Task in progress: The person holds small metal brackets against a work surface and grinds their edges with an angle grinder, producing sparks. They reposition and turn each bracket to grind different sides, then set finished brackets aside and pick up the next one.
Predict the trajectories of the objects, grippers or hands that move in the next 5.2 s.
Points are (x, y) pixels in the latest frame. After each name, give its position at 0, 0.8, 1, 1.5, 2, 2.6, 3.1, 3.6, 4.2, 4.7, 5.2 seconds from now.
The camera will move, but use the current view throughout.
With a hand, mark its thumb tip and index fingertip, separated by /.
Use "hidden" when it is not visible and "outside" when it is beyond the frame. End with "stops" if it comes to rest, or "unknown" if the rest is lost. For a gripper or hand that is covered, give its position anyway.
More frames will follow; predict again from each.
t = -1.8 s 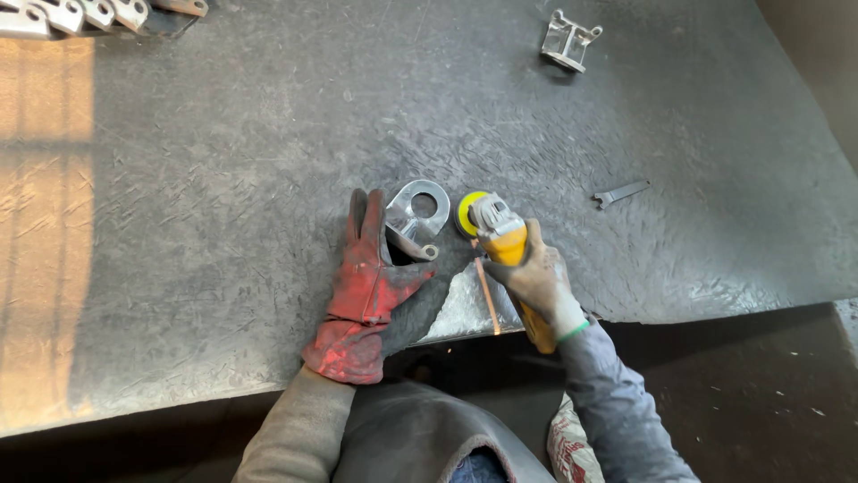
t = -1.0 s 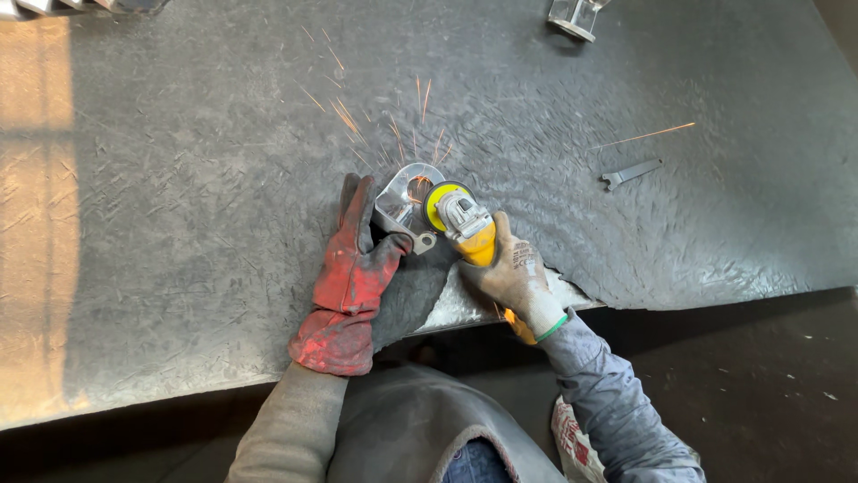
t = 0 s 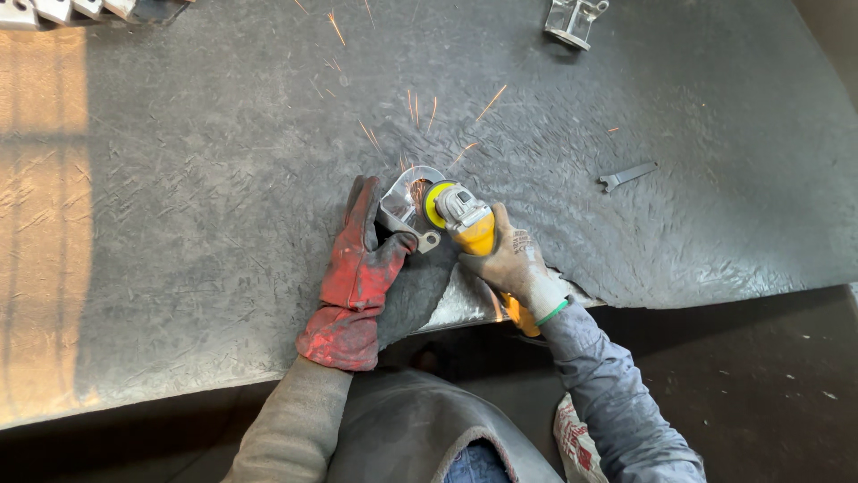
metal bracket with large round hole: (410, 205) (411, 205) (407, 204) (404, 203) (408, 204) (407, 209) (407, 213) (401, 217) (408, 212) (405, 221) (394, 223)
yellow angle grinder: (477, 239) (482, 242) (472, 228) (465, 188) (472, 193) (455, 207) (455, 209) (430, 192) (493, 232) (554, 279) (468, 290)
left hand: (410, 242)/(373, 182) (411, 238)/(374, 179) (410, 237)/(373, 178) (406, 238)/(383, 191) (408, 243)/(385, 196) (411, 245)/(386, 197) (410, 246)/(380, 197) (414, 244)/(378, 187) (417, 257)/(379, 194) (434, 274)/(406, 229) (388, 204)/(364, 156)
right hand: (465, 257)/(487, 215) (468, 265)/(496, 212) (456, 243)/(483, 206) (445, 199)/(476, 167) (448, 204)/(481, 174) (445, 231)/(465, 182) (445, 227)/(459, 182) (426, 211)/(432, 163) (480, 251)/(506, 215) (525, 292)/(559, 255) (457, 309)/(477, 263)

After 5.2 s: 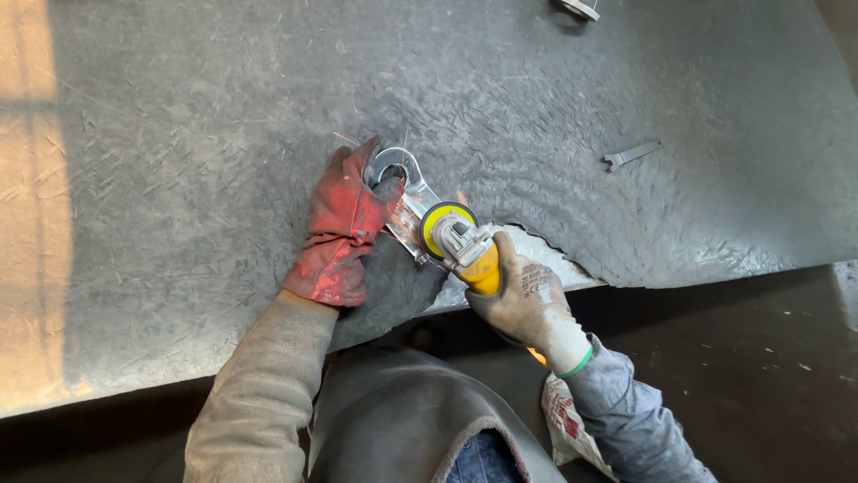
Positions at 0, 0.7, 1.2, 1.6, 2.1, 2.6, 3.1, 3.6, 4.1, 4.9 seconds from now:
metal bracket with large round hole: (406, 201) (408, 203) (408, 203) (408, 206) (397, 239) (383, 239) (380, 241) (379, 239) (417, 282) (407, 337)
yellow angle grinder: (480, 268) (476, 266) (477, 268) (484, 260) (532, 285) (514, 248) (512, 241) (514, 292) (563, 414) (458, 434)
left hand: (400, 181)/(376, 131) (400, 176)/(376, 138) (393, 178)/(376, 136) (397, 180)/(371, 137) (382, 248)/(358, 203) (379, 254)/(359, 204) (383, 257)/(362, 205) (366, 243)/(353, 193) (401, 298)/(378, 261) (379, 349)/(376, 313)
right hand: (469, 287)/(489, 242) (471, 283)/(492, 240) (475, 290)/(496, 241) (486, 280)/(508, 228) (517, 311)/(511, 255) (494, 271)/(482, 230) (497, 265)/(492, 214) (494, 318)/(494, 259) (549, 418)/(559, 386) (437, 453)/(468, 412)

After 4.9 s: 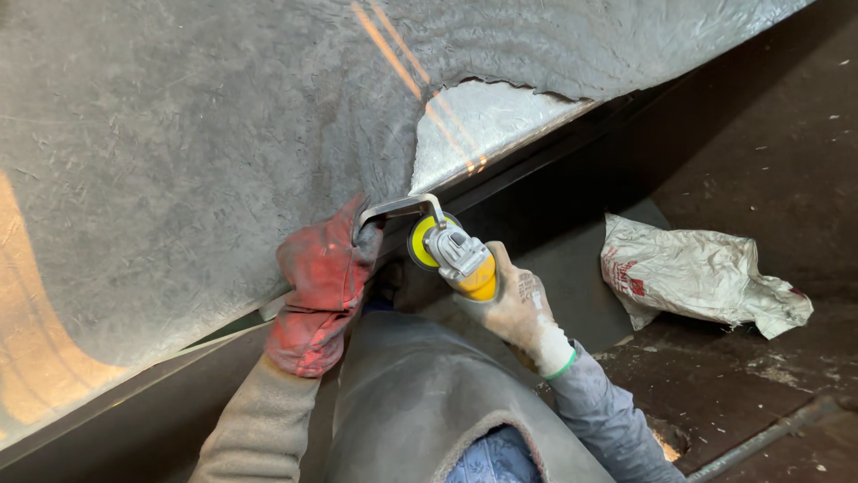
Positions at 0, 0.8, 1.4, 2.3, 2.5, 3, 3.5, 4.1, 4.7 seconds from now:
metal bracket with large round hole: (398, 212) (391, 193) (383, 168) (367, 177) (364, 176) (362, 173) (360, 168) (366, 111) (375, 179)
yellow angle grinder: (472, 275) (464, 278) (460, 278) (461, 276) (458, 272) (454, 267) (542, 302) (578, 324) (481, 266)
left hand: (376, 232)/(360, 199) (368, 207)/(350, 194) (346, 199)/(325, 179) (335, 171)/(312, 140) (334, 165)/(310, 133) (334, 158)/(310, 118) (337, 202)/(330, 148) (349, 150)/(331, 119) (350, 201)/(346, 190)
right hand: (456, 297)/(475, 253) (451, 295)/(473, 255) (444, 293)/(469, 251) (441, 289)/(470, 250) (438, 285)/(467, 247) (432, 277)/(463, 242) (530, 299)/(553, 271) (571, 318)/(575, 299) (450, 283)/(484, 238)

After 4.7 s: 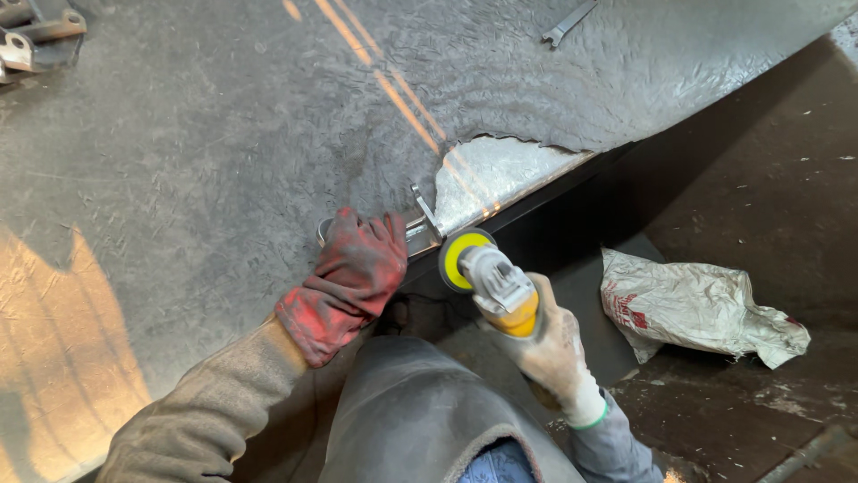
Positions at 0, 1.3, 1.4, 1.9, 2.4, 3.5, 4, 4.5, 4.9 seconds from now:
metal bracket with large round hole: (409, 228) (409, 208) (411, 206) (377, 171) (393, 167) (375, 210) (371, 219) (370, 214) (373, 224)
yellow angle grinder: (511, 306) (482, 278) (483, 287) (603, 349) (623, 365) (441, 196) (421, 212) (427, 203) (405, 201)
left hand: (386, 249)/(383, 239) (388, 238)/(390, 201) (392, 226)/(394, 188) (361, 187)/(324, 146) (374, 241)/(366, 177) (369, 218)/(368, 179) (374, 215)/(367, 201) (371, 214)/(368, 192) (378, 208)/(378, 188)
right hand: (483, 324)/(513, 280) (460, 297)/(486, 258) (461, 303)/(487, 266) (602, 342)/(598, 325) (629, 352)/(616, 333) (426, 224)/(455, 165) (410, 238)/(433, 174) (413, 229)/(441, 165) (398, 233)/(408, 168)

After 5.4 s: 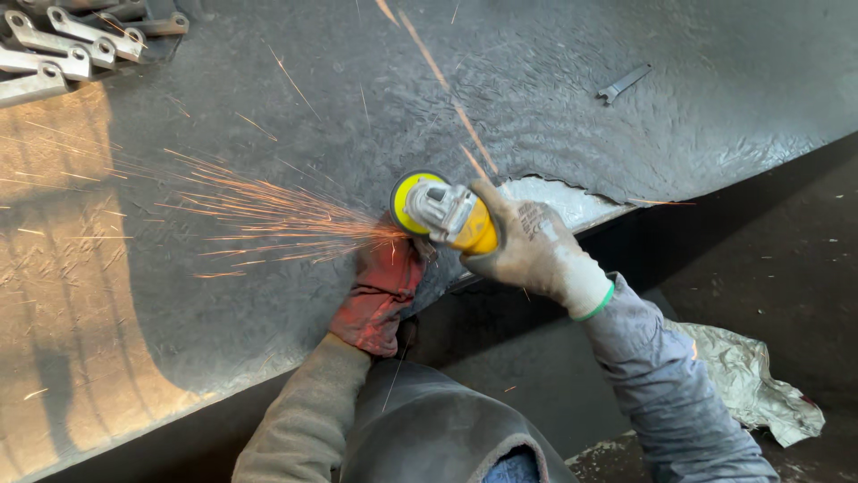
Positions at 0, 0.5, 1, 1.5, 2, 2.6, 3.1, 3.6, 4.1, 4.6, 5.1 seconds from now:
metal bracket with large round hole: (421, 247) (441, 227) (451, 224) (455, 224) (458, 225) (431, 231) (449, 220) (452, 220) (449, 273) stops
yellow angle grinder: (469, 225) (532, 236) (547, 270) (549, 268) (552, 263) (515, 231) (559, 268) (583, 323) (541, 309) (544, 314) (549, 311)
left hand: (429, 226)/(433, 205) (423, 243)/(430, 204) (420, 237)/(429, 205) (424, 239)/(435, 207) (430, 235)/(441, 207) (428, 242)/(433, 208) (412, 237)/(418, 212) (439, 161)/(442, 132) (447, 215)/(448, 190) (436, 238)/(436, 213) (442, 238)/(440, 212)
right hand: (465, 258)/(472, 187) (507, 245)/(542, 201) (532, 257)/(546, 238) (530, 257)/(545, 235) (532, 258)/(552, 231) (498, 254)/(537, 201) (540, 270)/(569, 238) (572, 317)/(586, 294) (521, 310)/(536, 278) (520, 321)/(538, 283) (523, 322)/(549, 279)

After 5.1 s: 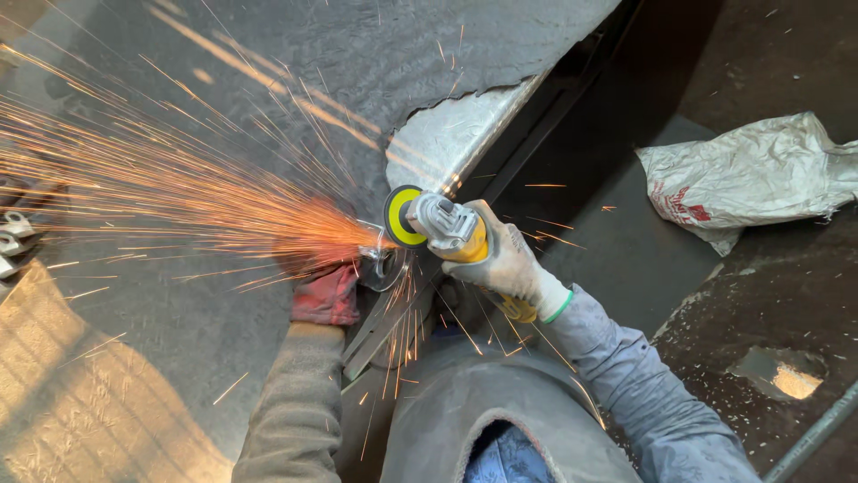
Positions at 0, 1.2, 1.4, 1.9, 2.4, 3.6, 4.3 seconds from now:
metal bracket with large round hole: (377, 259) (371, 257) (367, 244) (379, 242) (376, 234) stops
yellow angle grinder: (465, 243) (455, 275) (445, 296) (467, 243) (478, 261) (478, 285) (482, 272)
left hand: (345, 227)/(334, 204) (352, 214)/(337, 193) (352, 214)/(336, 192) (348, 225)/(331, 204) (348, 249)/(329, 228) (355, 243)/(332, 223) (357, 244)/(332, 227)
right hand: (442, 268)/(451, 211) (443, 302)/(453, 242) (437, 314)/(444, 253) (450, 265)/(465, 221) (460, 284)/(463, 242) (456, 310)/(463, 267) (462, 296)/(471, 253)

